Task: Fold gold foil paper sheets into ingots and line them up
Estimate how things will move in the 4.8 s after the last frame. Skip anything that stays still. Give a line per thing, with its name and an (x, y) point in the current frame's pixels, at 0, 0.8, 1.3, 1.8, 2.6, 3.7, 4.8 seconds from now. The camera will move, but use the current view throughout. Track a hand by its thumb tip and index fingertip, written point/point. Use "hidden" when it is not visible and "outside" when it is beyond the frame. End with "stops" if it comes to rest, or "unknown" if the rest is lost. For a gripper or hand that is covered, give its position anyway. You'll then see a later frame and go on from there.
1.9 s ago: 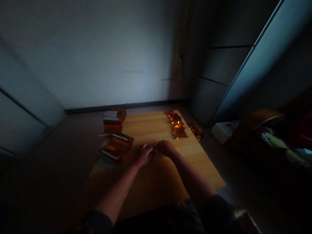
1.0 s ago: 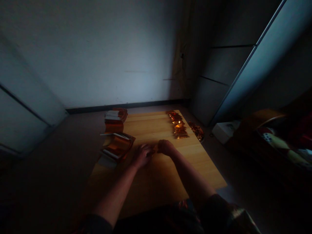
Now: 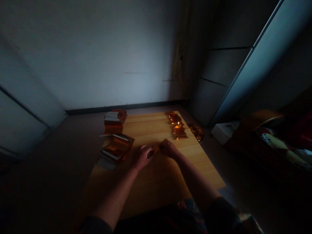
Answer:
left hand: (153, 156)/(154, 151) (150, 152)/(155, 148) (149, 150)/(153, 149) (149, 151)/(153, 147) (149, 151)/(151, 148) (149, 152)/(152, 149) (148, 148)/(149, 149)

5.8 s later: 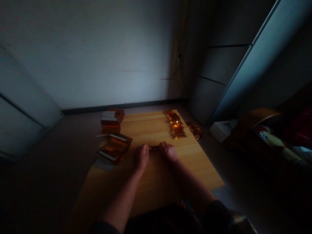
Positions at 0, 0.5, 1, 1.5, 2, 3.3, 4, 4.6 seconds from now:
folded gold foil ingot: (154, 148) (156, 148) (181, 142) (181, 138) stops
left hand: (147, 147)/(148, 149) (150, 148)/(149, 147) (152, 149)/(150, 150) (151, 149)/(150, 151) (151, 149)/(150, 152) (131, 147)/(129, 145) (125, 150)/(122, 146) (122, 151)/(122, 149)
right hand: (161, 146)/(161, 148) (163, 146)/(162, 147) (188, 142)/(187, 144) (189, 139)/(189, 141) (190, 138)/(190, 139) (157, 144)/(156, 145) stops

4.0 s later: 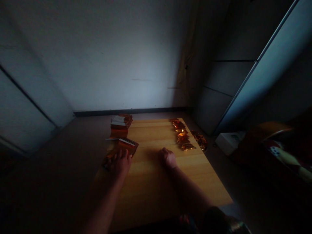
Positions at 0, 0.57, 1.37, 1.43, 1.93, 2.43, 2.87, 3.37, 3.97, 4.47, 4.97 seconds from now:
gold foil sheet with white back: (122, 150) (120, 150) (119, 149) (119, 149) (117, 148) (116, 147) (116, 146) (158, 152) (155, 152) (155, 155) (157, 163)
left hand: (129, 156)/(127, 151) (127, 156)/(127, 154) (127, 157)/(127, 159) (126, 157)/(126, 159) (125, 156)/(125, 156) unknown
right hand: (161, 153)/(160, 156) (161, 153)/(160, 155) (161, 154)/(160, 155) (161, 154)/(160, 155) (161, 154)/(161, 155) (161, 153)/(160, 156) (161, 154)/(160, 156) (162, 155)/(160, 150) (157, 158)/(157, 149) (160, 152)/(156, 152) (164, 166)/(158, 162)

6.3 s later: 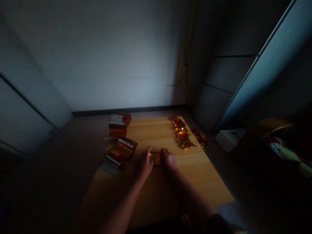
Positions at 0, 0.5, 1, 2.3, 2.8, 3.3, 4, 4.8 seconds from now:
gold foil sheet with white back: (156, 158) (157, 160) (156, 160) (157, 160) (159, 158) (162, 158) (164, 159) (159, 159)
left hand: (152, 159)/(151, 147) (152, 160)/(152, 156) (152, 160)/(151, 156) (152, 160)/(151, 157) (152, 160)/(151, 157) (157, 160)/(160, 158) (162, 163)/(164, 158) (156, 159)/(157, 150)
right hand: (162, 152)/(162, 154) (161, 153)/(162, 154) (162, 152)/(162, 154) (163, 154)/(163, 151) (166, 159)/(165, 152) (165, 157)/(163, 156) (166, 158)/(168, 158) (163, 157)/(162, 158)

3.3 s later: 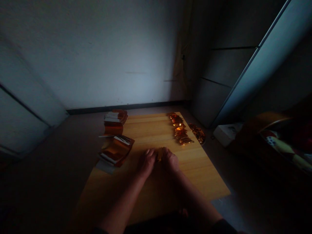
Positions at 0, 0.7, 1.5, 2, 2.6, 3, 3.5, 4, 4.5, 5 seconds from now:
gold foil sheet with white back: (159, 155) (162, 155) (156, 156) (155, 159) (156, 161) (156, 162) (156, 161) (155, 158) (156, 157) (157, 156)
left hand: (154, 157)/(158, 155) (160, 159)/(162, 154) (154, 155)/(155, 146) (155, 151)/(155, 155) (156, 154)/(152, 158) (156, 154)/(151, 158) (156, 153)/(152, 158) (155, 151)/(153, 154) (156, 152)/(155, 152) (153, 159)/(157, 155)

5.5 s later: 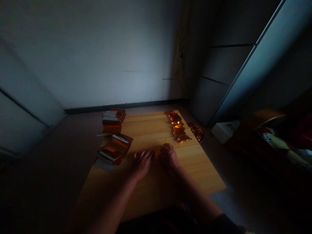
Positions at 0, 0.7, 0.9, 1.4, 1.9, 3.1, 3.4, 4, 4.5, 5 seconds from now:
left hand: (151, 159)/(155, 153) (150, 160)/(155, 153) (150, 160)/(155, 153) (150, 160)/(155, 153) (148, 165)/(151, 159) (147, 151)/(149, 145) (148, 151)/(149, 145) (148, 151)/(148, 148) (147, 151)/(148, 154) (146, 153)/(147, 154)
right hand: (162, 154)/(160, 152) (166, 154)/(163, 154) (170, 151)/(167, 152) (155, 157)/(151, 158) (160, 158)/(157, 157) (160, 149)/(160, 147) (160, 148)/(161, 146) (160, 149)/(161, 147) (163, 148)/(161, 150) (150, 150)/(156, 150)

